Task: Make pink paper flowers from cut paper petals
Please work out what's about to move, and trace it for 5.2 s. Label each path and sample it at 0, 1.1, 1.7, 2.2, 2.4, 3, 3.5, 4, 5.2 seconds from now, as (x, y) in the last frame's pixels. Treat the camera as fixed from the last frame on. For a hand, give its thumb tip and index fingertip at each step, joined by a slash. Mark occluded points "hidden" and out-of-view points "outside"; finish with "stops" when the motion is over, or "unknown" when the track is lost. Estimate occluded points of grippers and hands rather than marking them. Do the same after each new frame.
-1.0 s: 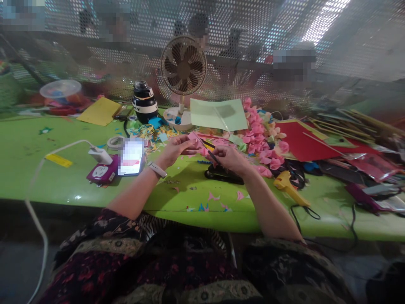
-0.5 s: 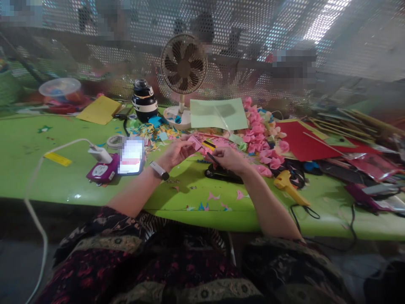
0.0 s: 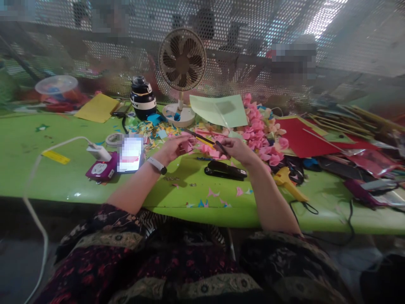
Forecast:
small pink paper piece: (189, 144) (179, 140) (190, 145) (202, 148) (201, 147) (200, 149) (203, 148) (196, 144) (193, 135)
dark blue pen: (204, 159) (204, 159) (204, 159) (204, 159) (204, 159) (204, 159) (204, 159) (204, 159) (216, 143)
left hand: (190, 137)/(191, 136) (181, 144)/(178, 143) (190, 149)/(190, 149) (203, 151)/(202, 150) (204, 148)/(202, 140) (203, 145)/(202, 146) (205, 147)/(203, 146) (194, 138)/(196, 139) (193, 134)/(192, 134)
right hand: (209, 147)/(217, 152) (227, 152)/(234, 153) (220, 143)/(223, 146) (205, 153)/(206, 156) (206, 150)/(205, 153) (203, 149)/(205, 153) (201, 149)/(203, 153) (213, 155)/(214, 155) (215, 146)/(211, 138)

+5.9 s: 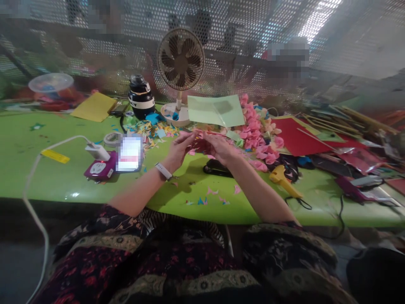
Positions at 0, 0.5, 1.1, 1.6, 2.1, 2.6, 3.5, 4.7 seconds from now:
dark blue pen: hidden hidden hidden (201, 151) (202, 151) (209, 138) (206, 141) (204, 142)
left hand: (196, 135)/(195, 135) (200, 138)/(198, 138) (201, 141)/(201, 143) (192, 138)/(194, 136) (191, 138)/(193, 137) (190, 133)/(191, 133) (197, 141)/(198, 137) (198, 136)/(194, 140)
right hand: (199, 129)/(197, 142) (205, 125)/(209, 132) (204, 126)/(209, 131) (205, 152)/(204, 151) (206, 152)/(203, 153) (208, 143)/(207, 142) (206, 143)/(200, 145) (205, 145)/(200, 148)

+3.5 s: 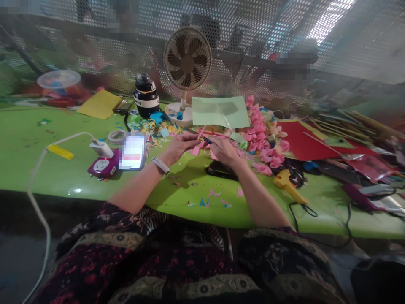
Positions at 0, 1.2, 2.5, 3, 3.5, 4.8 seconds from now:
small pink paper piece: (201, 134) (201, 133) (201, 134) (206, 136) (212, 133) (212, 132)

